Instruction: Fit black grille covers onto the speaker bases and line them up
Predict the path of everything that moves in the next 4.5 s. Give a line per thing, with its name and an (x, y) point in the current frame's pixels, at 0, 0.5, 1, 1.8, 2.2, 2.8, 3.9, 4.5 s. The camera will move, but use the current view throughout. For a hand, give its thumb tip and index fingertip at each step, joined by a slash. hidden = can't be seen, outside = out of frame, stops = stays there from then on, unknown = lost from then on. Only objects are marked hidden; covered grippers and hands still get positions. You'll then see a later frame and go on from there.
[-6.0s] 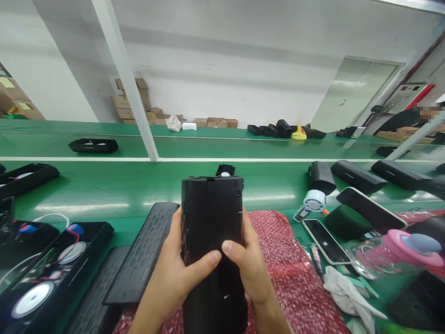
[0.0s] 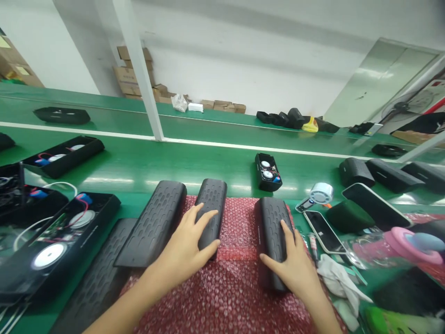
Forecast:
black speaker with grille cover: (275, 241) (270, 240) (263, 239) (249, 234) (249, 235) (249, 235) (248, 236) (258, 240)
left hand: (216, 239)/(217, 213) (253, 236)/(241, 224) (247, 240)/(243, 224) (241, 240)/(235, 217) (241, 240)/(234, 217) (240, 240)/(233, 217) (241, 240)/(233, 217) (270, 245)/(241, 212)
right hand: (266, 248)/(283, 223) (278, 247)/(275, 223) (269, 244)/(278, 221) (257, 238)/(256, 217) (255, 238)/(264, 216) (254, 238)/(264, 218) (251, 237)/(259, 216) (266, 219)/(261, 203)

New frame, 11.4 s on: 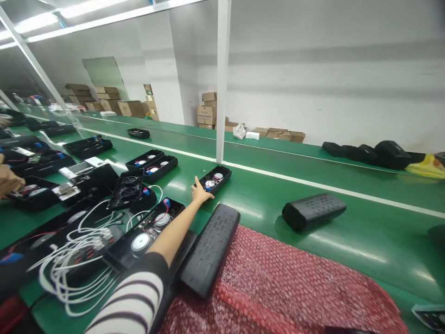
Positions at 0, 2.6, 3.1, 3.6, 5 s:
open black speaker base with drivers: (214, 180) (267, 278) (268, 277) (270, 278) (264, 271)
left hand: (209, 190)/(198, 180) (287, 293)/(271, 293) (285, 289)/(273, 299) (287, 290)/(275, 296) (288, 285)/(273, 288)

